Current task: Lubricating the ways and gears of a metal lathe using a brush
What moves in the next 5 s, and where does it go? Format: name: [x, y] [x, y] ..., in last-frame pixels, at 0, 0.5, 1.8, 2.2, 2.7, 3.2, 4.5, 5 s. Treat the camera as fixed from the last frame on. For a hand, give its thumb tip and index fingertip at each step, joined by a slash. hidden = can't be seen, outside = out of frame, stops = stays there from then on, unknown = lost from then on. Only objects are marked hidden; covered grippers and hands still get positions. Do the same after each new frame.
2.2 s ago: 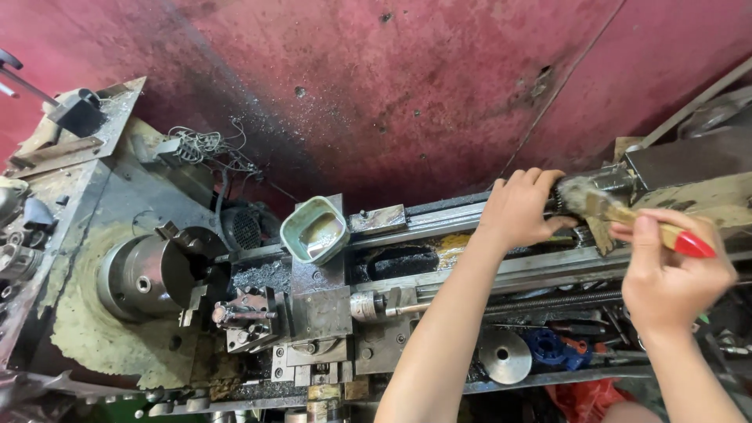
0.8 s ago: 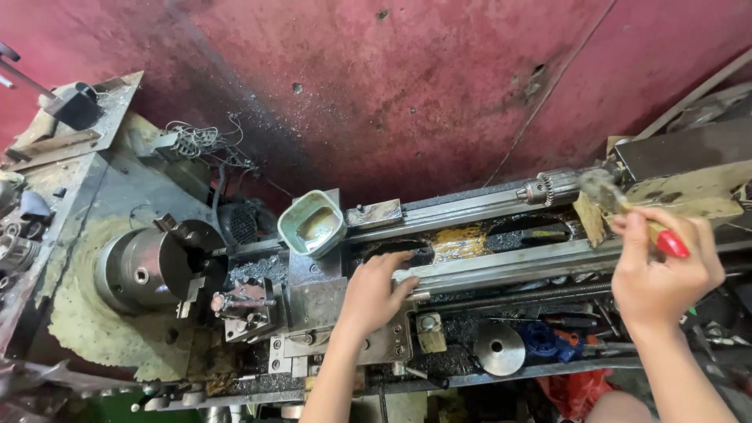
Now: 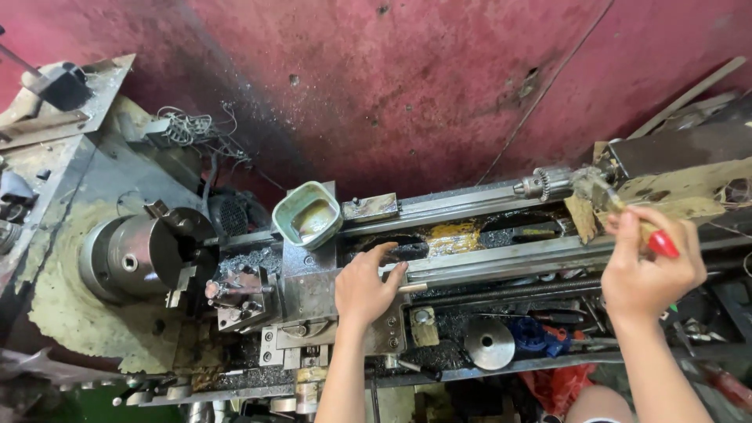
wooden paintbrush with red-tipped handle: [623, 213] [594, 221] [561, 221] [568, 228] [547, 253] [567, 222] [571, 213] [555, 244]
right hand: [633, 209]/[633, 211] [605, 222]/[605, 221] [566, 222]/[566, 224] [578, 228]/[577, 228] [553, 255]/[553, 254] [574, 225]/[578, 224] [576, 215]/[579, 212] [563, 242]/[561, 243]

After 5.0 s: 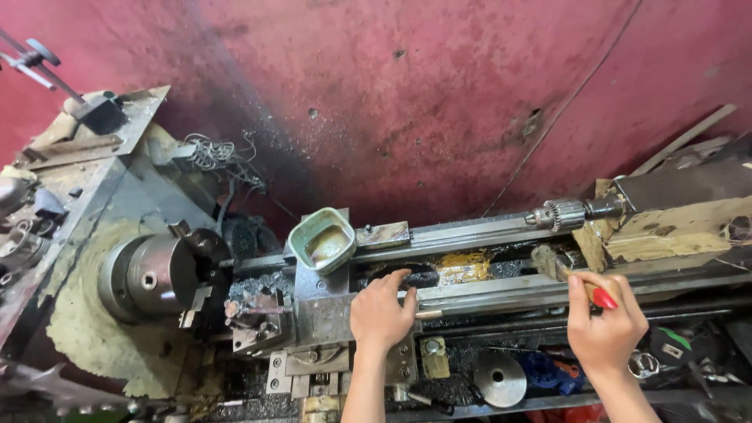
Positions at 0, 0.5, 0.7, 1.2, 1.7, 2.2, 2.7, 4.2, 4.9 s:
wooden paintbrush with red-tipped handle: [571, 276] [576, 255] [577, 256] [575, 260] [581, 257] [574, 277] [584, 222] [593, 210] [611, 223]
right hand: [578, 274]/[577, 275] [576, 259]/[581, 256] [579, 261]/[581, 257] [575, 270]/[582, 265] [586, 256]/[588, 254] [579, 275]/[577, 278] [588, 219]/[590, 221] [598, 203]/[600, 210] [617, 218]/[618, 221]

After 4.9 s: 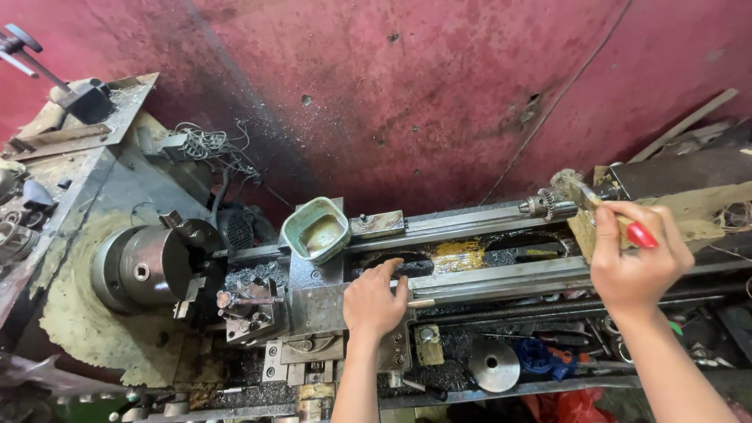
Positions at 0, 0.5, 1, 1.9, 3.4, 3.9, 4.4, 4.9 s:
wooden paintbrush with red-tipped handle: [603, 209] [576, 246] [584, 229] [593, 223] [620, 193] [621, 187] [619, 210] [584, 240]
right hand: [608, 204]/[609, 207] [574, 243]/[581, 245] [584, 229]/[589, 234] [601, 208]/[606, 219] [620, 184]/[625, 188] [621, 179]/[624, 184] [619, 201]/[623, 208] [582, 232]/[584, 236]

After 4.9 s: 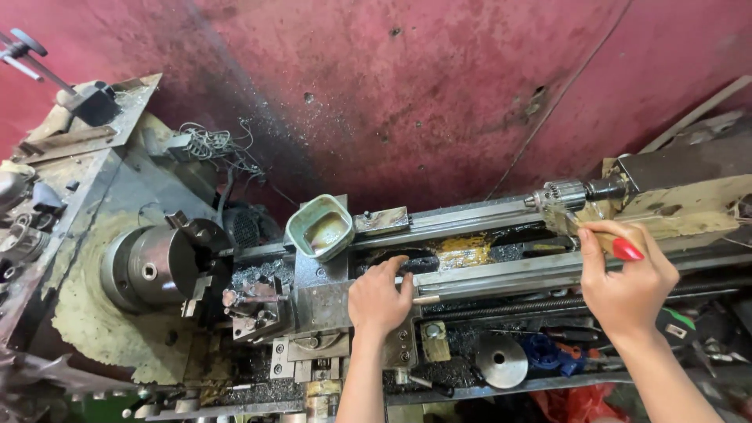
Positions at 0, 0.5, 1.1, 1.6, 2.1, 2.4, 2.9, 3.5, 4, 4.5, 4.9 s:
wooden paintbrush with red-tipped handle: [591, 233] [623, 229] [640, 234] [570, 255] [628, 216] [596, 226] [643, 212] [629, 215] [614, 226] [617, 222] [643, 211]
right hand: [589, 225]/[591, 229] [625, 222]/[628, 226] [644, 229]/[646, 231] [568, 256]/[574, 254] [624, 209]/[630, 212] [597, 221]/[599, 225] [644, 204]/[646, 210] [628, 206]/[636, 210] [613, 217]/[617, 221] [616, 214]/[623, 218] [641, 202]/[648, 208]

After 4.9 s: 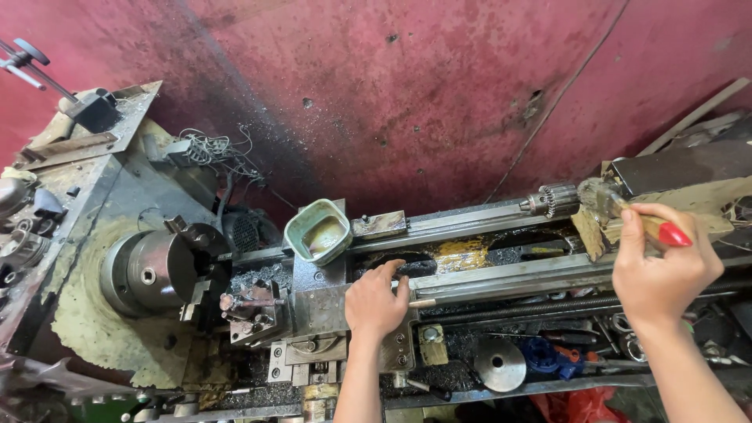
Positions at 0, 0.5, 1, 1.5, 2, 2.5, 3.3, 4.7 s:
wooden paintbrush with red-tipped handle: [633, 214] [592, 221] [632, 210] [606, 211] [625, 203] [604, 213] [642, 209] [630, 206]
right hand: [632, 205]/[638, 211] [588, 213]/[594, 217] [633, 204]/[641, 207] [604, 203]/[610, 207] [625, 197]/[631, 200] [601, 206]/[608, 207] [647, 201]/[649, 205] [630, 198]/[636, 203]

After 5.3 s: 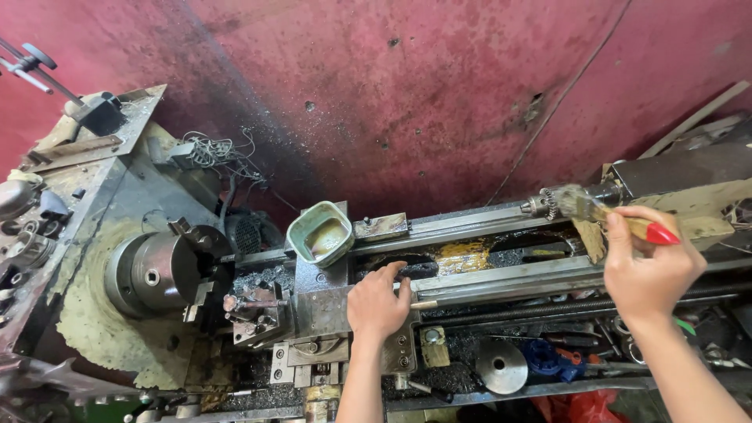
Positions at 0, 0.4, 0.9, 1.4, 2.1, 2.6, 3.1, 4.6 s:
wooden paintbrush with red-tipped handle: [615, 219] [654, 206] [631, 236] [624, 200] [583, 279] [492, 298] [472, 328] [413, 343]
left hand: [405, 279]/[403, 264] [404, 278]/[402, 264] [406, 280]/[402, 264] [406, 279]/[404, 265] [407, 279]/[403, 265] [407, 279]/[403, 263] [362, 336]/[351, 317] [381, 317]/[374, 288]
right hand: [615, 212]/[621, 214] [657, 199]/[661, 203] [633, 226]/[635, 232] [621, 191]/[626, 196] [577, 284]/[579, 275] [488, 308]/[488, 299] [471, 335]/[470, 322] [418, 346]/[401, 333]

